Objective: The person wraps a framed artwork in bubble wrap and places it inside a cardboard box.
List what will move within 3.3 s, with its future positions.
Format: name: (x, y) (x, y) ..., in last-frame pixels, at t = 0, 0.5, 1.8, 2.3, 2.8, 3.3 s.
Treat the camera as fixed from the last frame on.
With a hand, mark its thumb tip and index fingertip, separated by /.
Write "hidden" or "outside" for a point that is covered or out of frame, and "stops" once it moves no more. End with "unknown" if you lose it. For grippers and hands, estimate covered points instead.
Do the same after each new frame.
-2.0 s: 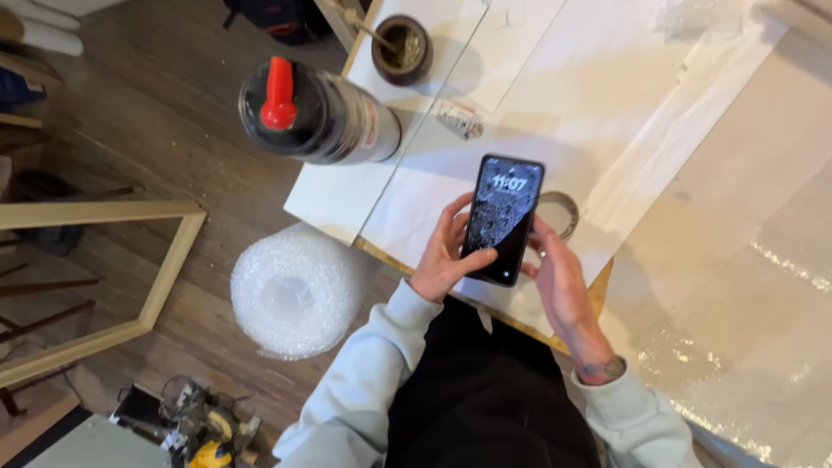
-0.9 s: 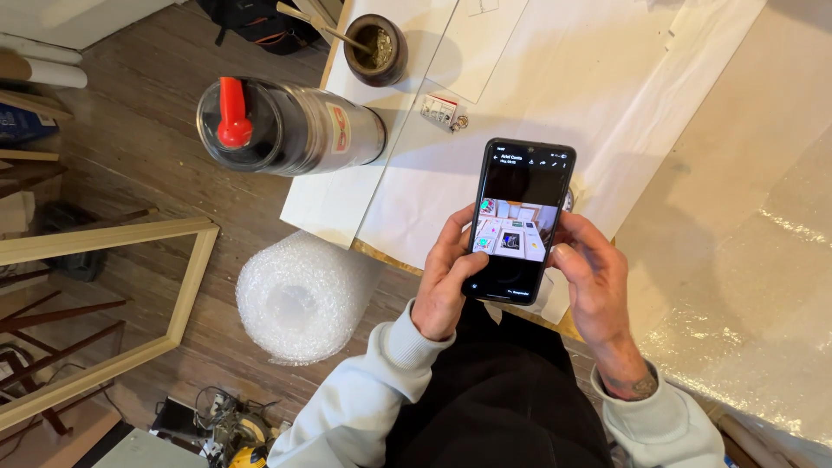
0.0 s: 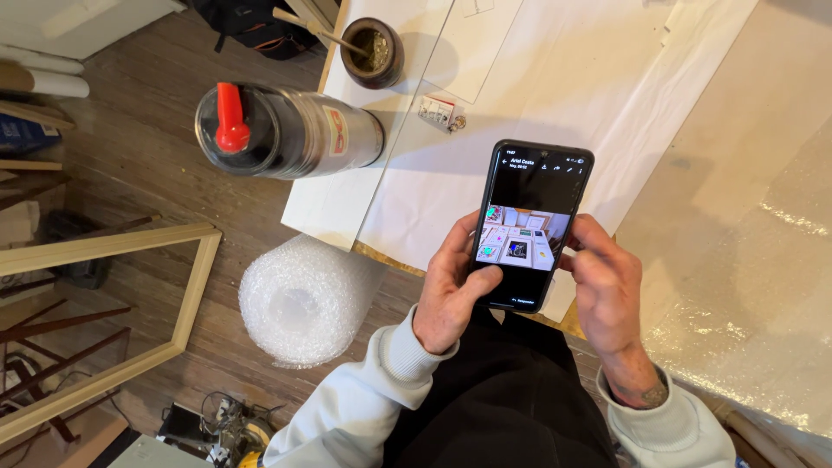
black smartphone: (528, 226) (533, 227) (520, 227) (468, 219) (422, 168) (425, 167)
left hand: (493, 273)/(495, 208) (499, 278)/(500, 209) (505, 272)/(485, 211) (464, 245)/(446, 201) (424, 170)/(406, 150) (448, 185)/(388, 156)
right hand: (578, 252)/(548, 220) (563, 240)/(549, 219) (620, 257)/(593, 216) (621, 311)/(597, 291) outside outside

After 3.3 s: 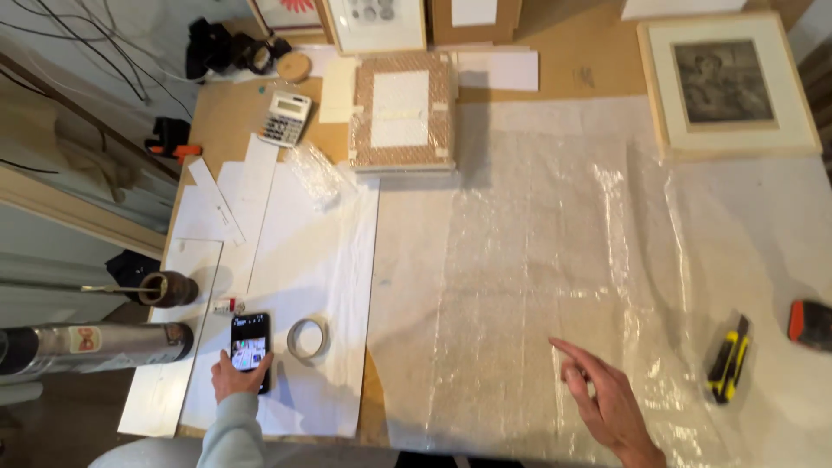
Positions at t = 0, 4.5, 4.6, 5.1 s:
black smartphone: (250, 351) (210, 368) stops
brown-backed picture frame with white label: (474, 9) (630, 99) (641, 115) (439, 375)
left hand: (269, 358)/(219, 352) (552, 65)/(553, 38) (555, 88)/(557, 61) (357, 378)/(357, 368)
right hand: (565, 368)/(555, 339) (738, 161)/(726, 151) (750, 177)/(739, 191) (511, 361)/(510, 330)

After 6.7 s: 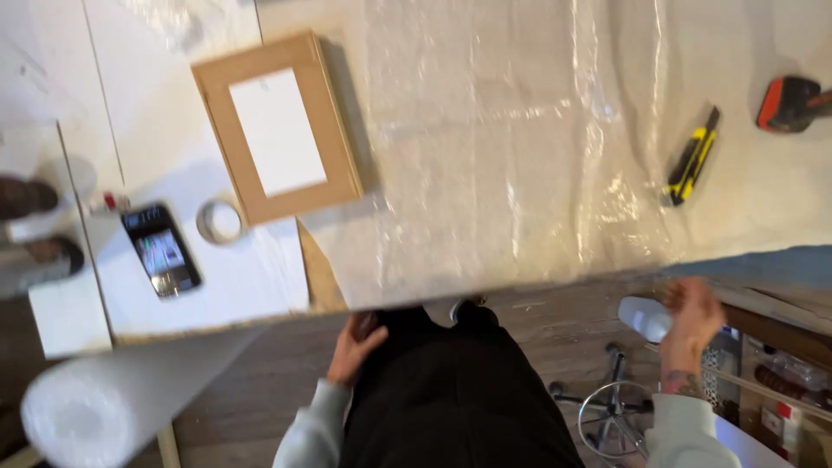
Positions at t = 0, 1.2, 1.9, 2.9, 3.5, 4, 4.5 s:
large sheet of bubble wrap: (514, 137) (526, 136) (538, 105) (512, 20) stops
left hand: (384, 337)/(378, 319) (388, 261)/(375, 245) (431, 88)/(395, 48) (421, 118)/(386, 78) (430, 85)/(405, 57) (429, 79)/(399, 43) (412, 68)/(379, 25)
right hand: (685, 279)/(681, 284) (692, 185)/(708, 172) (677, 20)/(690, 25) outside (465, 112)/(445, 92) (455, 111)/(427, 80) unknown

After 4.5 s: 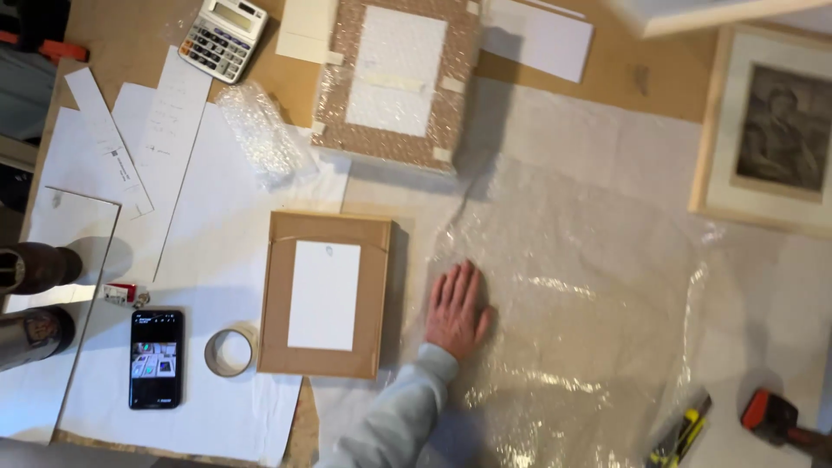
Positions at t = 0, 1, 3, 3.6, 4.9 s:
large sheet of bubble wrap: (572, 338) (572, 338) (553, 333) (566, 412) (557, 403)
wood-framed colorful drawing: (547, 104) (575, 373) (561, 355) stops
left hand: (488, 310)/(474, 270) (488, 347)/(467, 319) unknown

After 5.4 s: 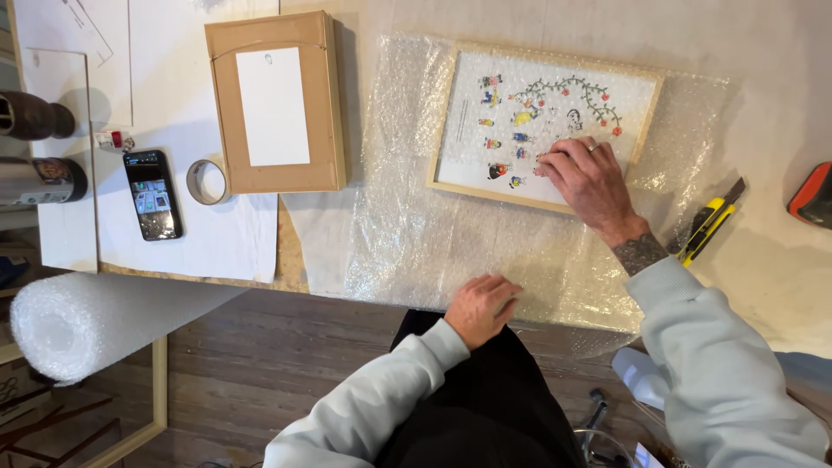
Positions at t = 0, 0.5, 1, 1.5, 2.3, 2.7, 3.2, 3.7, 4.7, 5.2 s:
large sheet of bubble wrap: (526, 182) (531, 180) (529, 184) (520, 197) (500, 189) (508, 189) (522, 194) stops
wood-framed colorful drawing: (543, 127) (543, 127) (543, 127) (543, 127) (533, 156) (536, 155) (537, 157) (544, 160) (531, 155) (535, 156)
left hand: (514, 304)/(518, 294) (511, 259)/(513, 245) (518, 317)/(526, 268) (524, 312)/(530, 264) (544, 247)/(560, 240) (543, 270)/(552, 259) (551, 242)/(543, 251) (546, 251)/(549, 245) (496, 209)/(488, 185) (448, 171)/(424, 148)
right hand: (540, 172)/(546, 161) (541, 169)/(547, 159) (553, 175)/(555, 166) (544, 216)/(546, 203) (657, 230)/(662, 202) (642, 201)/(641, 188) (685, 196)/(688, 188) (685, 197)/(689, 187) (715, 176)/(736, 168) (614, 185)/(627, 177)

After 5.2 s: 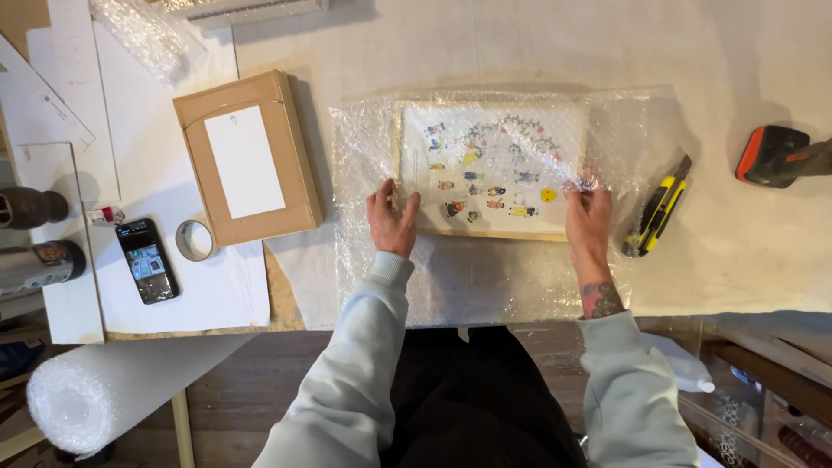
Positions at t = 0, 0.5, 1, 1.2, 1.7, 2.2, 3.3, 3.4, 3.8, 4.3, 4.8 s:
large sheet of bubble wrap: (487, 202) (489, 211) (484, 217) (481, 216) (475, 223) (481, 219) (491, 202) (492, 198) (526, 182) (535, 164) (487, 178)
wood-framed colorful drawing: (490, 170) (491, 194) (484, 198) (484, 198) (484, 198) (478, 195) (487, 205) (490, 204) (475, 193) (471, 203) (482, 206)
left hand: (413, 197)/(388, 179) (403, 224)/(385, 204) (382, 227)/(378, 217) (372, 247)/(367, 236) (515, 269)/(522, 262) (501, 257)/(508, 254) (492, 279)/(496, 266) (491, 278)/(496, 264) (464, 277)/(471, 261) (470, 281)/(472, 264) (465, 293)/(461, 285)
right hand: (568, 185)/(579, 175) (564, 213)/(582, 194) (585, 214)/(588, 202) (582, 240)/(577, 237) (600, 183)/(599, 175) (614, 154)/(608, 148) (593, 64)/(584, 65) (592, 73)/(581, 74) (595, 100)/(601, 90) (609, 37)/(598, 31) (577, 167)/(561, 163)

